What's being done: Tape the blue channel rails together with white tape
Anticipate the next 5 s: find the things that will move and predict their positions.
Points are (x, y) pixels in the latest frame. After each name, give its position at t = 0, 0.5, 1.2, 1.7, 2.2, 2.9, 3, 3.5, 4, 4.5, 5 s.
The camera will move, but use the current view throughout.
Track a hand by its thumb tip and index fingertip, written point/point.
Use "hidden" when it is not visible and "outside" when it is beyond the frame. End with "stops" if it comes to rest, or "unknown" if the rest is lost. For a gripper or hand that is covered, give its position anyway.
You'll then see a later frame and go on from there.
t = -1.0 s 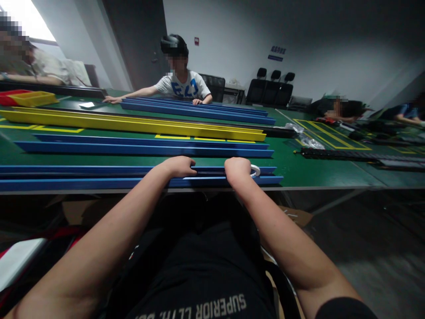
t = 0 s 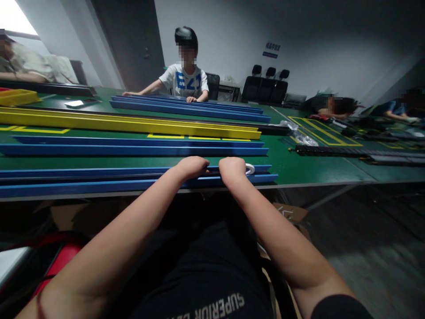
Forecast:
long blue channel rail: (137, 180) (135, 179) (120, 182) (121, 181) (120, 181) (123, 182) (124, 181) (122, 181) (120, 181) (116, 181) (116, 181)
left hand: (210, 173)/(205, 171) (204, 174)/(197, 173) (194, 175)/(187, 174) (195, 175)/(189, 173) (195, 174)/(188, 173) (185, 176)/(189, 173) (181, 176)/(187, 173) (177, 175)/(180, 171) stops
right hand: (227, 166)/(224, 168) (217, 170)/(220, 170) (218, 171)/(224, 170) (225, 173)/(228, 164) (228, 171)/(226, 172) (228, 172)/(225, 171) (227, 172)/(225, 172) (228, 172)/(225, 172) (227, 170)/(228, 169) (232, 176)/(217, 173) (233, 176)/(219, 176)

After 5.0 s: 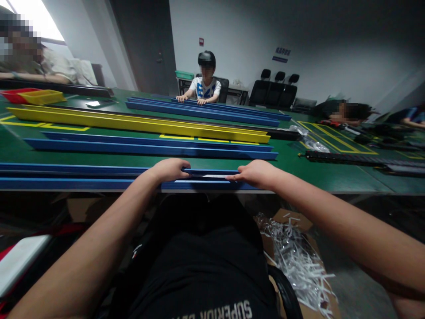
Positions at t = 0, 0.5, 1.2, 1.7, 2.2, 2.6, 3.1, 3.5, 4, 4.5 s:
left hand: (189, 175)/(189, 172) (190, 175)/(189, 171) (185, 175)/(189, 172) (188, 175)/(188, 174) (204, 176)/(201, 175) (222, 177)/(219, 174) (222, 177)/(219, 175) (214, 178)/(210, 175) (213, 178)/(209, 175) (203, 177)/(199, 176)
right hand: (244, 179)/(229, 178) (242, 180)/(232, 179) (240, 180)/(236, 182) (239, 181)/(238, 183) (239, 181)/(238, 181) (239, 180)/(237, 182) (241, 178)/(233, 178) (238, 180)/(230, 178) (247, 177)/(238, 176) (242, 180)/(227, 179)

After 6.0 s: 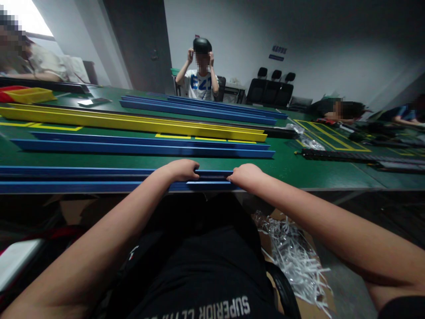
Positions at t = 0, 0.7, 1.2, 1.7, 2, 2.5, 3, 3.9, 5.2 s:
left hand: (199, 177)/(196, 174) (219, 178)/(216, 175) (219, 178)/(216, 175) (219, 177)/(216, 174) (219, 177)/(216, 174) (219, 177)/(219, 172) (223, 178)/(223, 177) (245, 179)/(238, 176) (242, 179)/(237, 175)
right hand: (238, 180)/(234, 181) (239, 180)/(231, 179) (241, 177)/(246, 174) (243, 178)/(247, 173) (244, 178)/(246, 174) (246, 178)/(245, 172) (245, 178)/(246, 173) (246, 179)/(246, 175) (246, 176)/(249, 166)

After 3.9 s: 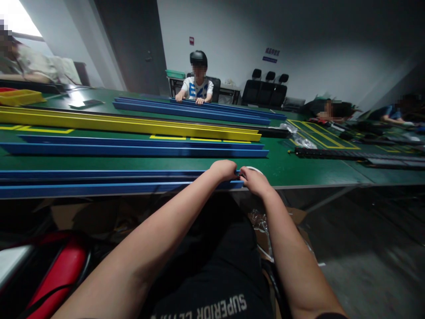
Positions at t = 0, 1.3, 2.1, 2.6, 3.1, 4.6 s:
white tape roll: (253, 170) (251, 170) (240, 164) (239, 166) (238, 163) (219, 163)
left hand: (239, 177)/(233, 175) (236, 178)/(232, 174) (236, 178)/(234, 175) (234, 177)/(233, 174) (214, 179)/(216, 175) (196, 177)/(196, 174)
right hand: (240, 178)/(240, 174) (240, 175)/(243, 165) (237, 167)/(240, 154) (240, 167)/(239, 163) (239, 168)/(237, 163) (241, 164)/(237, 162)

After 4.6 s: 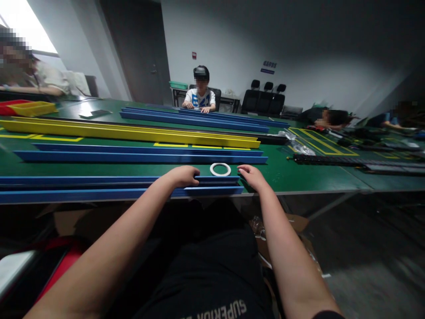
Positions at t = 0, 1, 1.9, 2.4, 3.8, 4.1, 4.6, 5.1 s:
long blue channel rail: (122, 188) (118, 188) (126, 186) (144, 186) stops
left hand: (198, 182)/(197, 180) (174, 184)/(170, 182) (192, 181)/(188, 181) (212, 181)/(211, 177) (189, 180)/(189, 178) (190, 180)/(190, 177) (196, 179)/(193, 176) (200, 191)/(192, 176)
right hand: (240, 170)/(237, 168) (206, 179)/(208, 177) (226, 175)/(229, 179) (248, 174)/(248, 177) (223, 179)/(222, 176) stops

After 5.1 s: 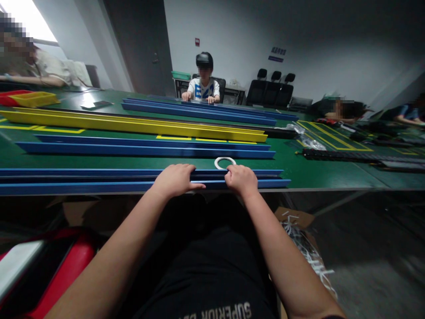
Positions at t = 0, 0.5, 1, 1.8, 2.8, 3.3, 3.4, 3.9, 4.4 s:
long blue channel rail: (145, 181) (146, 180) (157, 179) (158, 177) (168, 177) (172, 177) (171, 176) (165, 177) (174, 177)
left hand: (205, 186)/(196, 171) (206, 185)/(197, 171) (231, 184)/(218, 173) (200, 185)/(193, 168) (227, 181)/(215, 171) (229, 180)/(220, 170) (221, 179)/(213, 169) (194, 180)/(183, 167) (207, 179)/(198, 169)
right hand: (230, 173)/(229, 172) (229, 171)/(229, 173) (249, 169)/(248, 170) (230, 172)/(230, 170) (231, 168)/(234, 171) (227, 168)/(232, 170) (220, 168)/(226, 169) (204, 169)/(210, 169) (221, 169)/(224, 171)

